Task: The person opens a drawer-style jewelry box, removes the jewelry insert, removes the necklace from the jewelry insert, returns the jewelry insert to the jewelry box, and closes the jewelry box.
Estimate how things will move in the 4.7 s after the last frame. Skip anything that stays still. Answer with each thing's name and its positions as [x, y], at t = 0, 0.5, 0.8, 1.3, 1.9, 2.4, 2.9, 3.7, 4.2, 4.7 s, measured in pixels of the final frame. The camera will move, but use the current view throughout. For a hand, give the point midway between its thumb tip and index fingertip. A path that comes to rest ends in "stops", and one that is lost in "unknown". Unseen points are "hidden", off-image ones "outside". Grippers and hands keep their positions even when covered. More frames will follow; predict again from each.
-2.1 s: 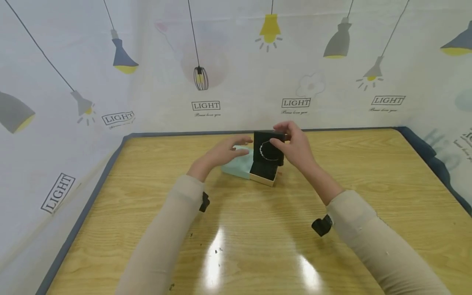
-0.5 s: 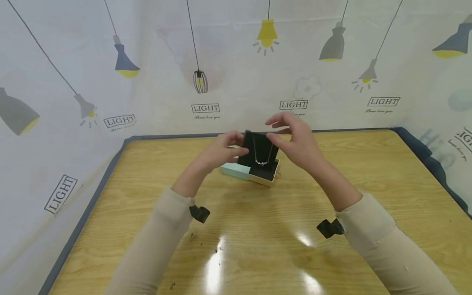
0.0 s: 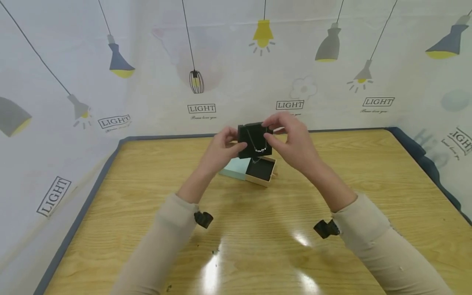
black foam jewelry insert: [254, 140] [256, 137] [255, 138] [257, 142] [255, 142] [253, 143] [253, 144] [254, 148] stops
left hand: [245, 141] [253, 142] [255, 144] [255, 146] [252, 147] stops
right hand: [264, 132] [259, 138] [259, 139] [260, 141] [260, 140] [258, 140] [256, 140] [259, 142] [259, 143] [255, 145]

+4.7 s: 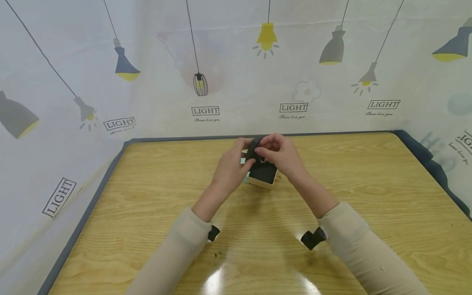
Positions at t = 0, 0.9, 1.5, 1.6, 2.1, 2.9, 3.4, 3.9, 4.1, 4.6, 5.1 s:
black foam jewelry insert: [255, 153] [255, 158] [255, 164] [255, 165] [252, 164] [245, 151] [243, 148] stops
left hand: [254, 151] [253, 155] [252, 159] [252, 159] [246, 157] [237, 148] [233, 145] stops
right hand: [258, 148] [263, 152] [262, 144] [262, 140] [272, 129] [275, 133] [275, 135] [271, 138] [269, 139] [266, 141] [264, 143]

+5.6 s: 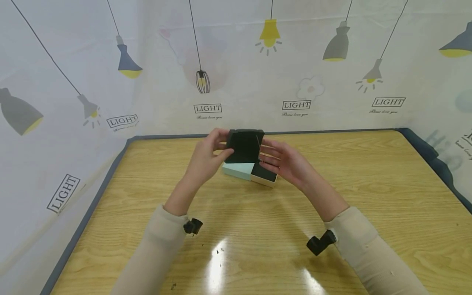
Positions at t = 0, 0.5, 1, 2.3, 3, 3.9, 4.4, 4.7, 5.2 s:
black foam jewelry insert: [244, 146] [243, 147] [241, 148] [242, 153] hidden [245, 158] [245, 160] stops
silver necklace: [260, 154] [259, 156] [260, 158] [262, 165] [261, 166] [262, 169] [264, 170] stops
right hand: [265, 141] [266, 143] [264, 145] [259, 152] [260, 153] [261, 155] stops

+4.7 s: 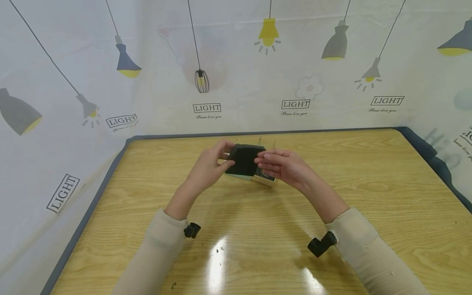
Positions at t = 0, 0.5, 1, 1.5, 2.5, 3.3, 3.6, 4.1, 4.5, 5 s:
black foam jewelry insert: [244, 160] [244, 161] [243, 164] [243, 168] stops
silver necklace: [265, 169] [266, 169] [267, 168] [268, 165] [270, 159] [276, 156] [280, 154] [292, 149] [304, 145] [316, 146]
right hand: [261, 155] [263, 155] [266, 152] [269, 148] [277, 137] [284, 134] [288, 131] [301, 127] [314, 124] [326, 126]

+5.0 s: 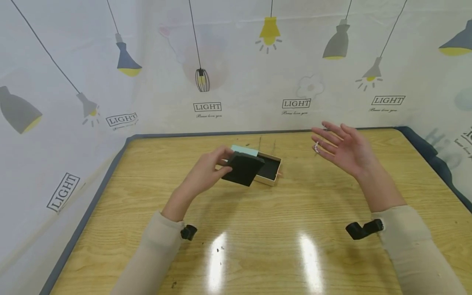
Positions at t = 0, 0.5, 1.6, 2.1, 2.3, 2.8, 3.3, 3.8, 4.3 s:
silver necklace: [316, 145] [330, 145] [338, 152] [337, 157] [336, 159] [337, 162] stops
right hand: [327, 126] [341, 125] [349, 133] [345, 139] [342, 141] [337, 144] [342, 148] stops

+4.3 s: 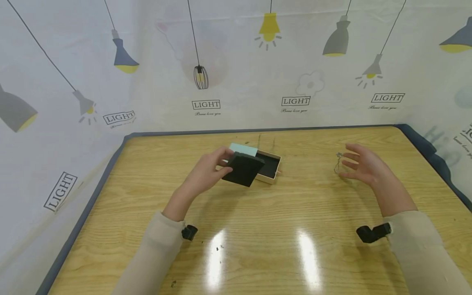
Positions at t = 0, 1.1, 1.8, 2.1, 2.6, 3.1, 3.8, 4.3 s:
black foam jewelry insert: hidden [243, 168] [244, 164] [245, 163] [247, 162] [251, 164] [256, 166] [257, 167]
right hand: [342, 143] [316, 143] [301, 147] [296, 149] [288, 152] [280, 155] [269, 160] [267, 161]

